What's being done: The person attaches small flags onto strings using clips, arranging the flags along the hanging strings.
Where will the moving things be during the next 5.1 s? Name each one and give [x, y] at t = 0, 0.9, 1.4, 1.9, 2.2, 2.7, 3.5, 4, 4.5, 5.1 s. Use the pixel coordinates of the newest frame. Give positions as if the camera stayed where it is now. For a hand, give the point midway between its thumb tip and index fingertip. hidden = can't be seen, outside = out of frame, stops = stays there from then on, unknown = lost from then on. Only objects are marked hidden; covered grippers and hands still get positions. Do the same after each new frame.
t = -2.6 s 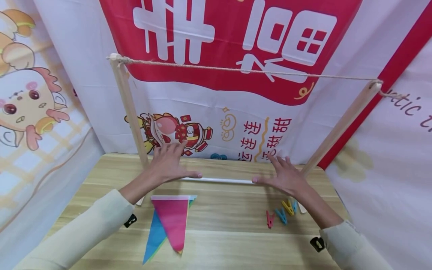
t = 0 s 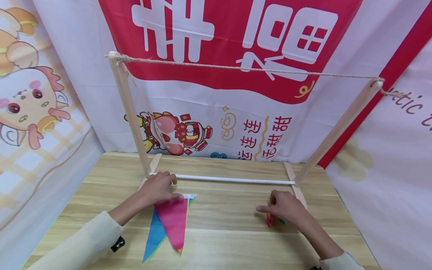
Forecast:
pink triangular flag: [173, 217] [173, 217] [173, 217] [173, 216] [176, 211] [173, 212] [180, 208] [176, 200] [180, 188] [180, 183]
red clothespin: [269, 220] [269, 220] [270, 221] [270, 220] [269, 219] [266, 217] [263, 209] [261, 204] [259, 196] [259, 195]
left hand: [176, 191] [169, 197] [168, 197] [169, 196] [168, 193] [170, 192] [173, 188] [177, 181] [178, 172] [176, 166]
right hand: [260, 207] [264, 213] [263, 212] [261, 211] [260, 212] [256, 209] [255, 199] [253, 195] [253, 187] [252, 185]

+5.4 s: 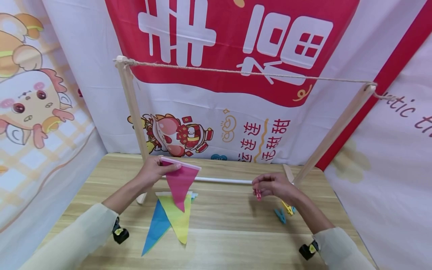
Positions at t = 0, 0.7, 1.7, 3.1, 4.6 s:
pink triangular flag: [180, 179] [182, 172] [184, 161] [184, 138] [180, 121]
red clothespin: [258, 193] [258, 183] [256, 169] [252, 147] [246, 124]
left hand: [177, 164] [177, 155] [177, 144] [175, 119] [168, 96]
right hand: [251, 184] [252, 175] [249, 162] [246, 141] [239, 115]

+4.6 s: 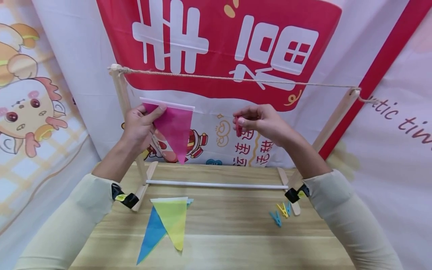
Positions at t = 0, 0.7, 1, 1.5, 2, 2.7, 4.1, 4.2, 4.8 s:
pink triangular flag: [174, 126] [174, 118] [172, 116] [172, 113] [171, 109] [170, 106] [171, 102] stops
red clothespin: [239, 128] [229, 120] [226, 118] [222, 111] [215, 106] [203, 95] [178, 64] [175, 65] [167, 69]
left hand: [162, 102] [159, 94] [158, 90] [156, 87] [155, 82] [152, 79] [153, 76] stops
right hand: [232, 119] [222, 111] [218, 108] [215, 101] [207, 95] [196, 82] [173, 47] [169, 48] [160, 54]

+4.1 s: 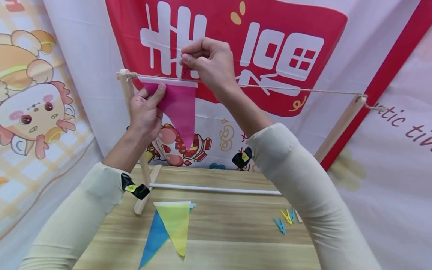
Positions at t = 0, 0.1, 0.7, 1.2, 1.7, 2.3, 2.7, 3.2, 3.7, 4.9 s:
red clothespin: [185, 69] [182, 71] [175, 74] [172, 76] [171, 77] [171, 76] [170, 73] stops
left hand: [160, 81] [160, 80] [161, 79] [161, 78] [161, 79] [159, 78] [159, 82] [161, 87] [166, 96] [168, 111]
right hand: [180, 52] [177, 54] [167, 60] [163, 64] [163, 66] [165, 65] [173, 63] [184, 63] [193, 66] [206, 93]

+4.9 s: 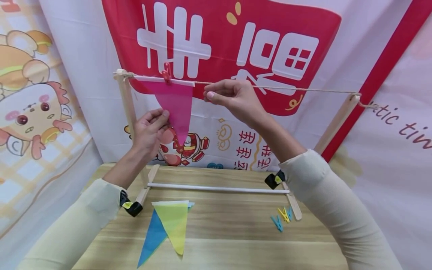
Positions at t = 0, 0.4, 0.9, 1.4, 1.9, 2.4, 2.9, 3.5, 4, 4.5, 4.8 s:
left hand: [165, 111] [165, 114] [164, 116] [167, 120] [170, 126] [170, 134] [170, 140] [174, 148] [176, 153] [176, 160] [175, 166]
right hand: [203, 92] [209, 102] [217, 109] [224, 119] [230, 128] [236, 138] [242, 148] [246, 156] [248, 161] [254, 164] [255, 169]

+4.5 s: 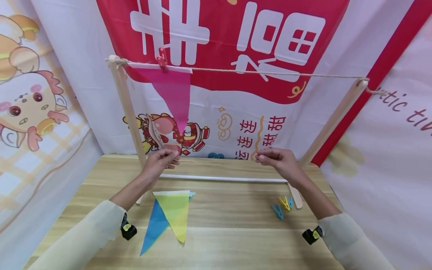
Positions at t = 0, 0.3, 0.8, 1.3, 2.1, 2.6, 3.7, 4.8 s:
left hand: [175, 152] [174, 158] [172, 161] [172, 167] [171, 174] [169, 177] [171, 190] [167, 192]
right hand: [255, 156] [256, 161] [258, 167] [262, 175] [268, 189] [274, 198] [268, 205] [265, 208]

